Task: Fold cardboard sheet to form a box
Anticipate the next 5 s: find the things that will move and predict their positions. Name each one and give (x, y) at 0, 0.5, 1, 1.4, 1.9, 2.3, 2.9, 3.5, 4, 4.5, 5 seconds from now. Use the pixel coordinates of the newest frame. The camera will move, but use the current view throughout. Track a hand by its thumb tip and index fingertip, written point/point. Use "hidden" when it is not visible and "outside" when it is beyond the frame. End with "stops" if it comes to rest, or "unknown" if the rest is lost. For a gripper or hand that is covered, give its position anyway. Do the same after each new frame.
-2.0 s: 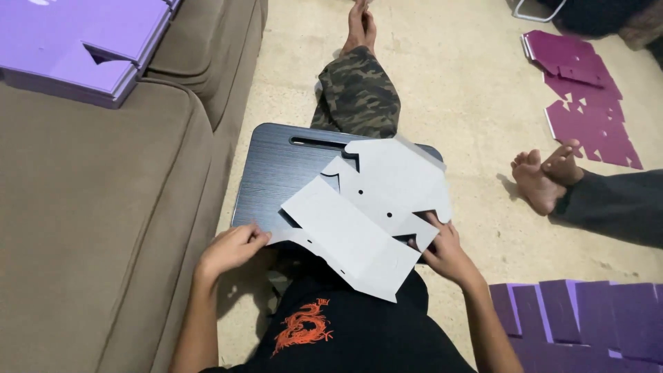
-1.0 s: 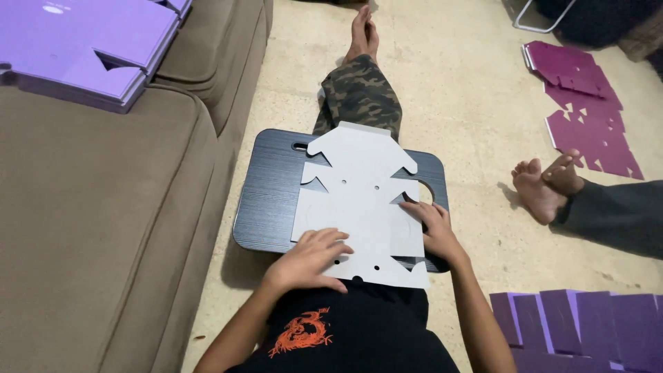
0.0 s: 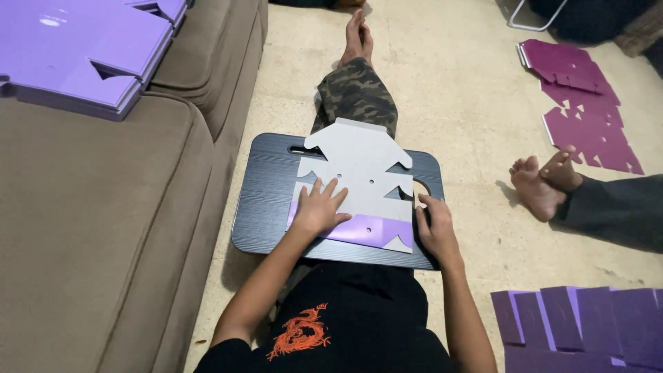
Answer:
purple and white die-cut cardboard sheet: (354, 189) (338, 187) (328, 193) (320, 202) (312, 200) (318, 195) (317, 195) (316, 197) (318, 199) (320, 200) (348, 196)
left hand: (351, 216)/(345, 191) (367, 208)/(361, 190) (373, 198)/(377, 182) (370, 196)/(363, 180) (368, 200)/(366, 182) (370, 201)/(371, 183) (371, 202)/(371, 184) (370, 203)/(370, 185) (370, 202)/(370, 186) (391, 205)/(379, 194) (372, 172)/(373, 161)
right hand: (417, 209)/(417, 196) (409, 211)/(411, 200) (401, 214)/(402, 205) (388, 227)/(390, 224) (378, 229)/(381, 232) (377, 232)/(381, 236) (379, 210)/(384, 217) (384, 188)/(389, 193) (389, 179)/(391, 183) (395, 174)/(396, 176) (398, 171)/(398, 172)

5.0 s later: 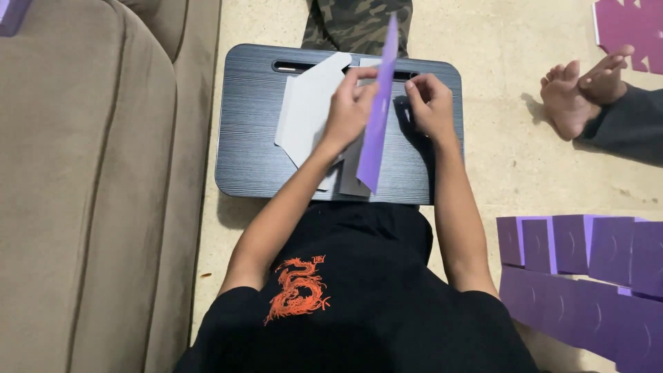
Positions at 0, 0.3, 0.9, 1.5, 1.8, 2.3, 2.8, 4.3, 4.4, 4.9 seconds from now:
purple and white die-cut cardboard sheet: (347, 119) (348, 123) (346, 124) (345, 122) (338, 115) (333, 108) (334, 91) (334, 98) stops
left hand: (377, 86)/(378, 71) (340, 97)/(345, 98) (341, 106)/(331, 104) (349, 113)/(349, 102) (332, 106)/(324, 71) (348, 110)/(337, 86) (358, 94)/(367, 72) (359, 99)/(364, 76) stops
right hand: (408, 84)/(407, 85) (389, 97)/(392, 97) (375, 106)/(382, 101) (375, 104)/(381, 100) (378, 105)/(385, 107) (367, 118)/(373, 114) (346, 144)/(361, 137) (367, 101)/(393, 60) (372, 96)/(401, 56) (390, 83)/(399, 65)

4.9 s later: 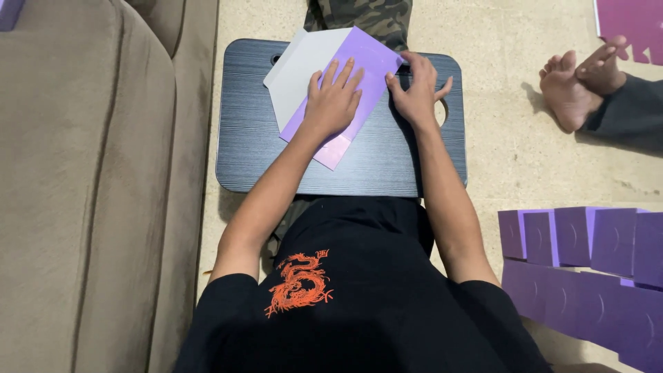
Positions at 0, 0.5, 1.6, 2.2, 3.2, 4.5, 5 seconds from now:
purple and white die-cut cardboard sheet: (335, 93) (345, 89) (366, 107) (352, 108) (377, 68) (385, 86) (393, 103)
left hand: (359, 91)/(362, 70) (346, 73)/(334, 76) (347, 82)/(387, 85) (344, 83)/(389, 88) (297, 43)/(269, 33) (341, 94)/(343, 85) (359, 110)/(354, 99)
right hand: (389, 75)/(398, 57) (393, 74)/(399, 59) (443, 75)/(405, 59) (417, 63)/(410, 55) (467, 69)/(472, 32) (501, 58)/(498, 57) (360, 127)/(357, 111)

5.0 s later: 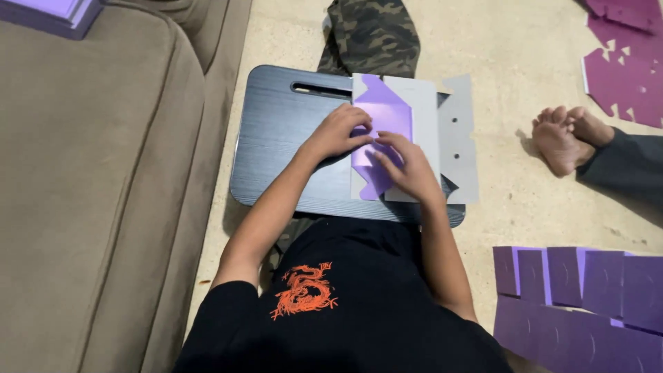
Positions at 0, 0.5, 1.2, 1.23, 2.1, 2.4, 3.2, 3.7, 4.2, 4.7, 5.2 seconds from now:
purple and white die-cut cardboard sheet: (406, 137) (416, 138) (419, 139) (419, 139) (419, 139) (419, 141) (422, 141) (421, 142) (419, 153) stops
left hand: (373, 140)/(369, 130) (369, 164)/(373, 124) (371, 155)/(379, 106) (371, 154)/(379, 106) (370, 130)/(375, 108) (372, 130)/(369, 101) (377, 113)/(363, 107) (375, 111)/(363, 110) (374, 108)/(362, 110) (385, 130)/(382, 115) (371, 178)/(389, 94)
right hand: (375, 155)/(373, 140) (376, 154)/(381, 140) (365, 160)/(382, 131) (365, 160)/(382, 131) (368, 161)/(383, 132) (369, 160)/(383, 132) (369, 159)/(384, 132) (370, 163)/(382, 135) (370, 177)/(380, 148) (411, 156)/(408, 140) (423, 113)/(393, 103)

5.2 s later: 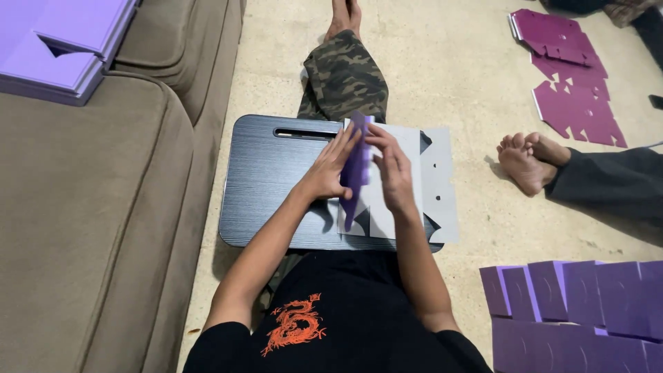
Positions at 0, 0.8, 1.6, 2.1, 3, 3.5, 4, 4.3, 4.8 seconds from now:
purple and white die-cut cardboard sheet: (392, 181) (382, 178) (381, 170) (379, 161) (390, 157) (390, 156) (394, 151) stops
left hand: (352, 207)/(362, 131) (347, 160)/(335, 114) (301, 123)/(304, 109) (293, 119)/(294, 108) (315, 124)/(311, 117) (317, 124)/(313, 117) (327, 129)/(318, 127) (326, 131)/(318, 130) (348, 140)/(350, 133)
right hand: (391, 146)/(366, 139) (302, 287)/(290, 278) (300, 239)/(295, 234) (334, 161)/(338, 146) (364, 146)/(353, 153) (369, 152)/(351, 156) (380, 156)/(360, 159) stops

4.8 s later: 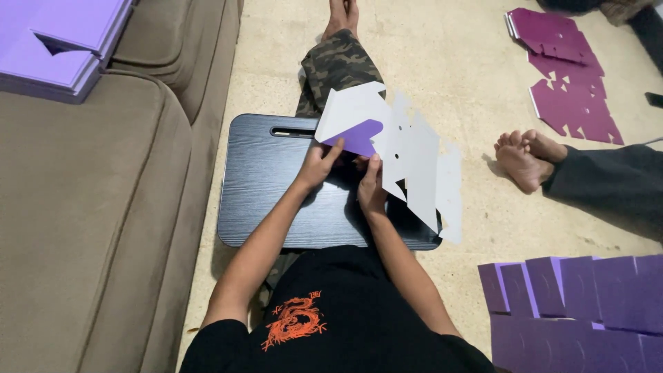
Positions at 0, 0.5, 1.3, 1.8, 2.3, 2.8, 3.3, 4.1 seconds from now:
purple and white die-cut cardboard sheet: (392, 149) (386, 147) (383, 139) (384, 139) (381, 135) (388, 140) (384, 141) (381, 146)
left hand: (345, 139)/(347, 132) (352, 150)/(353, 162) (355, 150)/(358, 167) (350, 144)/(357, 165) (327, 137)/(352, 166) (324, 131)/(336, 161) (313, 130)/(335, 159) (293, 133)/(335, 151)
right hand: (378, 154)/(361, 158) (369, 153)/(356, 162) (361, 151)/(360, 165) (374, 151)/(359, 161) (367, 150)/(353, 162) (373, 149)/(353, 157) (368, 150)/(347, 156) (361, 150)/(343, 159)

